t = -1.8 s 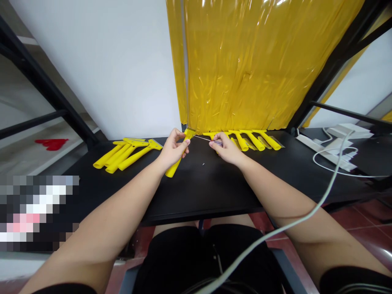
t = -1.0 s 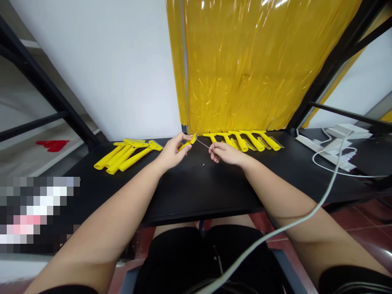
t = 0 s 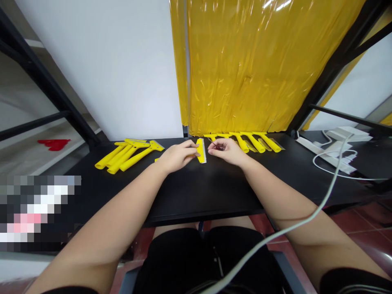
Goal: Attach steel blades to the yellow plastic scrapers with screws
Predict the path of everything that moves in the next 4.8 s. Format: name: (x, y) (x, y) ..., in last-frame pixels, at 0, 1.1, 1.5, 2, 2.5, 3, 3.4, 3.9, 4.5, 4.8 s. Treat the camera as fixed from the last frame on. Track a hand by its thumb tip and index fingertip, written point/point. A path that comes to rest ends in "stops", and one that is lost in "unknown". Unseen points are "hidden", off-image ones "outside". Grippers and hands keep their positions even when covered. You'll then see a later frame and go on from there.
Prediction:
yellow plastic scraper: (189, 154) (188, 166) (187, 166) (182, 161) (182, 161) (180, 159) stops
small screwdriver: (214, 145) (214, 147) (213, 146) (208, 150) (209, 148) (209, 145) (210, 145) (209, 144) stops
left hand: (194, 156)/(199, 157) (205, 152)/(198, 148) (206, 153)/(198, 149) (194, 145)/(186, 142) (195, 147)/(188, 143) (192, 146)/(188, 144) (193, 147)/(189, 144) (192, 146)/(187, 143) stops
right hand: (208, 152)/(209, 151) (204, 147)/(204, 146) (201, 149)/(208, 145) (208, 153)/(208, 152) (209, 152)/(208, 152) (210, 142)/(212, 144) (211, 140)/(214, 149) (208, 145)/(210, 146) (210, 140)/(213, 152) (207, 143)/(211, 148)

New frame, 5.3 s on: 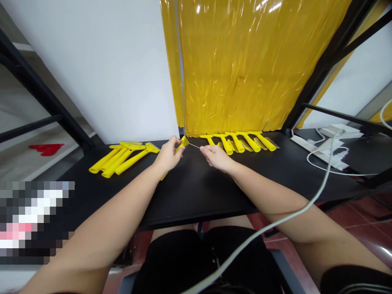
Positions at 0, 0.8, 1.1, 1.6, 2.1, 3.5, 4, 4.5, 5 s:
yellow plastic scraper: (175, 157) (154, 146) (147, 148) (142, 156) (143, 161) stops
yellow plastic scraper: (211, 140) (211, 140) (211, 143) (206, 146) (192, 159) (176, 158) stops
small screwdriver: (200, 148) (208, 141) (213, 148) (210, 154) (196, 174) (216, 172) stops
yellow plastic clamp plate: hidden hidden hidden hidden (219, 149) (208, 155) (207, 162) stops
left hand: (185, 148)/(181, 145) (160, 148)/(158, 134) (149, 152)/(153, 147) (147, 156)/(149, 149) (185, 155)/(188, 152) (176, 164)/(179, 162) stops
right hand: (198, 146)/(207, 156) (209, 147)/(209, 148) (213, 150)/(213, 149) (209, 156)/(209, 151) (193, 179)/(192, 167) (216, 160)/(213, 161) (214, 167)/(212, 162) (209, 168)/(206, 161) (215, 163)/(210, 159)

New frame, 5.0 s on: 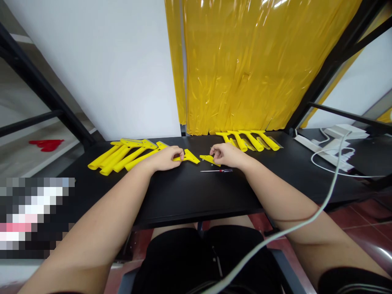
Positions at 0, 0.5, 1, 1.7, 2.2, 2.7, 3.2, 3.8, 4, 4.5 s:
yellow plastic clamp plate: (209, 159) (217, 153) (213, 153) (208, 154) stops
left hand: (179, 163)/(181, 161) (181, 161)/(186, 155) (180, 155)/(189, 152) (185, 160)/(187, 155) (188, 160)/(189, 156) (190, 162)/(193, 154) stops
right hand: (217, 162)/(212, 158) (213, 146)/(216, 138) (211, 149)/(209, 145) (219, 158)/(218, 153) (213, 152)/(214, 147) (208, 153)/(209, 147) (209, 152)/(209, 145) (209, 151)/(210, 145) (210, 151)/(209, 143) (212, 151)/(212, 137)

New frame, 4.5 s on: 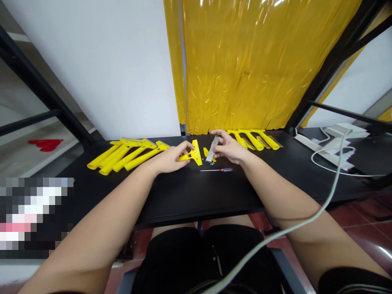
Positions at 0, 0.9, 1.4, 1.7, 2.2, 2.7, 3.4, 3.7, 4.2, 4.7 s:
yellow plastic clamp plate: (207, 154) (209, 154) (210, 155) (211, 151) (214, 150) (202, 155) (201, 154) (201, 154) (198, 152) (201, 155)
steel blade: (213, 149) (203, 153) (201, 151) (200, 153) (201, 155) (205, 157) (205, 154) (205, 154) (202, 152) (205, 157)
left hand: (190, 162)/(193, 152) (193, 162)/(199, 151) (189, 159)/(200, 150) (189, 161)/(200, 152) (190, 162)/(198, 151) (191, 163)/(199, 155) (191, 160)/(197, 158) (192, 159)/(202, 157) (189, 157)/(198, 155) (192, 159)/(200, 158)
right hand: (212, 150)/(212, 136) (199, 155)/(204, 152) (207, 149)/(205, 150) (210, 156)/(211, 156) (215, 149)/(214, 147) (201, 152)/(204, 148) (201, 152)/(207, 148) (201, 151)/(206, 149) (212, 165)/(210, 165) (203, 147)/(205, 146)

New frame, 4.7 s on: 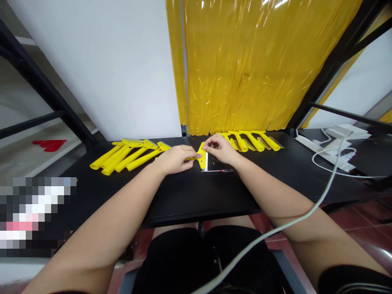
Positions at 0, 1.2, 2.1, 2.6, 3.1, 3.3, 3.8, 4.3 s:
yellow plastic scraper: (190, 158) (183, 153) (191, 151) (192, 152) (192, 153) (191, 151) (189, 148) (189, 148)
yellow plastic clamp plate: (202, 156) (193, 150) (200, 149) (200, 150) (199, 151) (199, 148) (197, 146) (197, 143)
steel blade: (206, 158) (197, 150) (203, 148) (204, 149) (203, 151) (203, 148) (200, 144) (201, 142)
left hand: (193, 160)/(201, 159) (185, 155)/(192, 153) (191, 156)/(199, 152) (190, 156)/(200, 155) (189, 156)/(199, 155) (190, 155)/(199, 154) (187, 153)/(196, 150) (190, 152)/(194, 149)
right hand: (204, 148)/(206, 147) (204, 156)/(203, 157) (205, 206)/(204, 198) unknown

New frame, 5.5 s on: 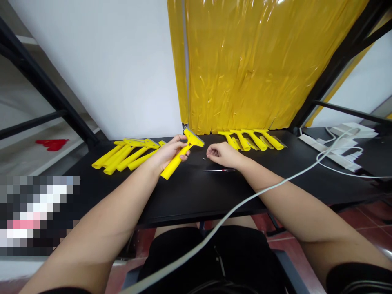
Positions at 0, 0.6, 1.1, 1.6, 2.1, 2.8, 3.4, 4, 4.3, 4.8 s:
small screwdriver: (219, 170) (219, 170) (219, 170) (217, 152) (218, 150) (218, 150) (218, 151) (216, 146) (215, 144) (215, 143)
right hand: (210, 158)/(209, 159) (206, 149)/(207, 148) (212, 158)/(217, 151) (219, 160)/(221, 158) (217, 155)/(220, 154) (217, 155)/(220, 154) (216, 156)/(220, 154) (216, 149)/(216, 146) (215, 145)/(217, 148) (215, 143)/(218, 150)

